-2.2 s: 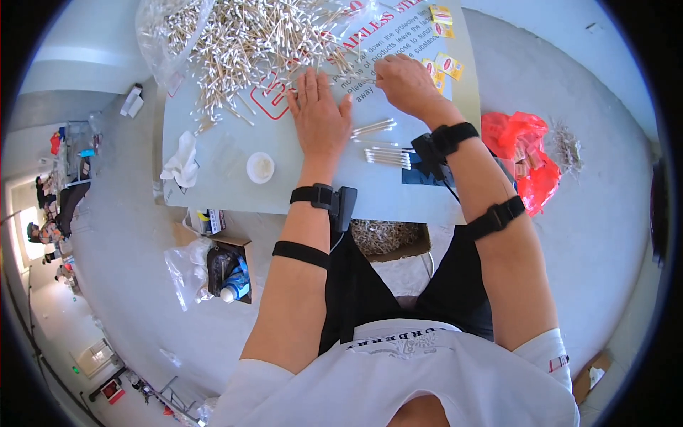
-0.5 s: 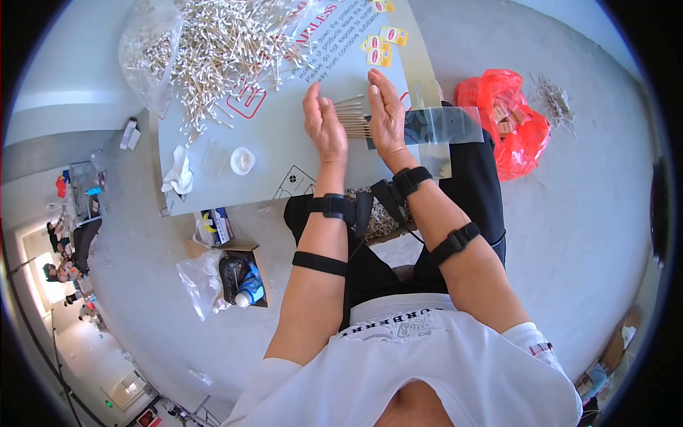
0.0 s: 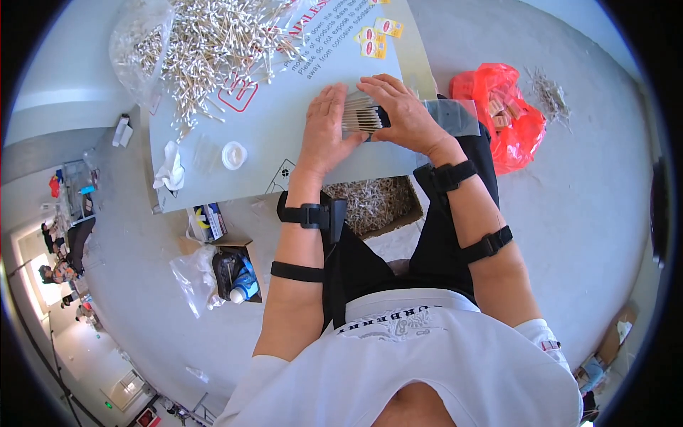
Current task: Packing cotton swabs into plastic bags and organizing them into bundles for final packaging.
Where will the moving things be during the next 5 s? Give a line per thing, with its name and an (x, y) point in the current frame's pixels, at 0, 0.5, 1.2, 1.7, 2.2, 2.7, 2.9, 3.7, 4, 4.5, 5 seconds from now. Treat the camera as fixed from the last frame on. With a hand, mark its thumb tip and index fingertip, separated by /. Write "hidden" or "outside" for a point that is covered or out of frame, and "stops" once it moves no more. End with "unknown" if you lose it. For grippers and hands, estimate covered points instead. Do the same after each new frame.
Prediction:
bundle of cotton swabs: (361, 113) (359, 113) (360, 112) (361, 114) (366, 116) (371, 120) (371, 118) (390, 113) (407, 115) (420, 116) (421, 116)
small clear plastic bag: (452, 117) (452, 117) (452, 117) (452, 117) (452, 117) (452, 117) (450, 117) (431, 115) (427, 117) (436, 115) (448, 115)
left hand: (358, 129)/(344, 87) (318, 108)/(301, 91) (369, 151)/(347, 110) (339, 104)/(317, 83) (375, 130)/(352, 95) (383, 145)/(361, 106) (382, 144)/(361, 105) (407, 143)/(388, 101) (426, 147)/(407, 103) (432, 141)/(413, 98) (411, 103)/(391, 77)
right hand: (377, 120)/(363, 85) (375, 105)/(377, 81) (394, 97)/(385, 81) (384, 85)/(375, 71) (383, 122)/(376, 90) (388, 132)/(378, 111) (422, 113)/(430, 106) (429, 120)/(434, 115) (427, 117)/(433, 116) (446, 98)/(448, 103) (445, 108)/(443, 108)

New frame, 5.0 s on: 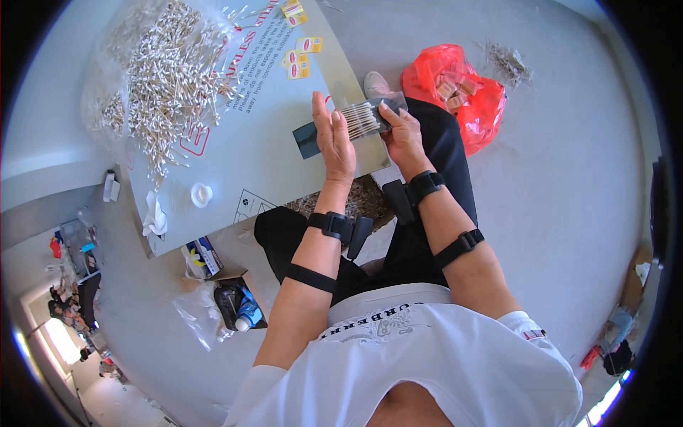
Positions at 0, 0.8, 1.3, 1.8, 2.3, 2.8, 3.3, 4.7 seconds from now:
left hand: (336, 112)/(317, 92) (376, 146)/(343, 111) (375, 146)/(343, 111) (368, 143)/(340, 110) (339, 131)/(341, 126) (340, 134)/(337, 132) stops
right hand: (382, 105)/(380, 105) (367, 111)/(370, 110) (374, 116)/(374, 113) stops

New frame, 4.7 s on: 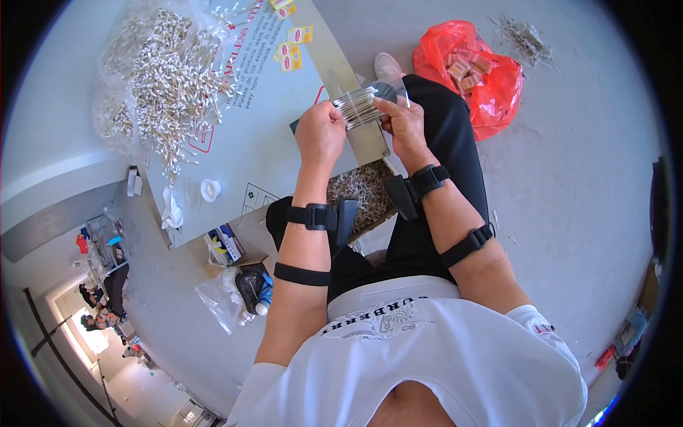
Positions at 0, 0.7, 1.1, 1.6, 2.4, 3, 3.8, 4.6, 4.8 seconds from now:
yellow label card: (300, 35) (300, 35) (300, 35) (300, 35) (300, 35) (300, 35) (300, 35) (309, 39) (318, 47)
left hand: (339, 124)/(338, 122) (364, 123)/(357, 98) (369, 130)/(328, 101) (369, 129)/(325, 103) (369, 126)/(323, 100) (355, 119)/(328, 94) (289, 76)/(283, 67) (313, 50)/(300, 42) (323, 63)/(310, 50)
right hand: (375, 99)/(379, 101) (373, 99)/(374, 97) (378, 83)/(377, 96) (373, 82)/(371, 100) (374, 96)/(378, 105) (373, 99)/(371, 98) (371, 98)/(368, 100) (388, 74)/(396, 76) (347, 42)/(359, 46)

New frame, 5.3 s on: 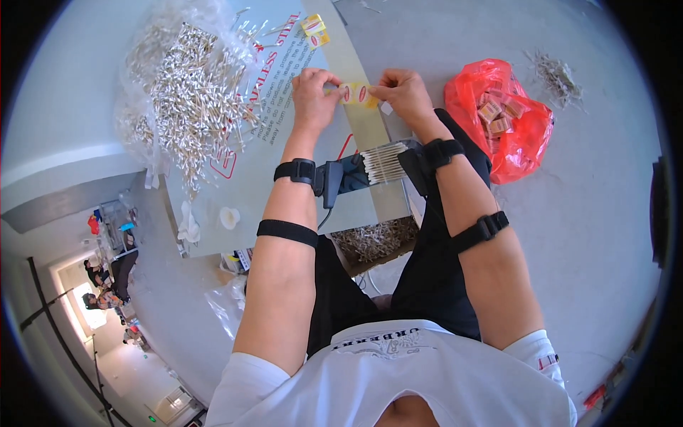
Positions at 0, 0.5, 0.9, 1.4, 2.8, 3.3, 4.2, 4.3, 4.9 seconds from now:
yellow label card: (365, 95) (359, 157) (356, 185) (368, 175) (386, 166) (374, 175) (384, 175) stops
left hand: (344, 92)/(337, 84) (360, 137)/(358, 149) (354, 166)/(351, 173) (362, 158)/(355, 167) (364, 147)/(365, 148) (358, 163)/(359, 166) (377, 163)/(374, 174) (381, 164)/(378, 171) (375, 174)/(342, 151)
right hand: (368, 94)/(381, 95) (393, 133)/(402, 138) (411, 163)/(412, 175) (399, 143)/(401, 140) (398, 145)/(398, 142) (397, 145)/(399, 141) (397, 144)/(399, 141) (398, 145)/(400, 142) (405, 133)/(398, 142)

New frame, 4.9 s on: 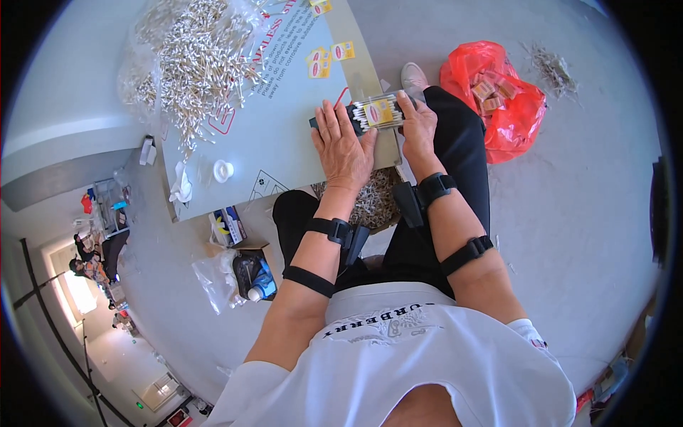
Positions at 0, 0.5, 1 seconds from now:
left hand: (370, 129)/(340, 105) (388, 133)/(351, 100) unknown

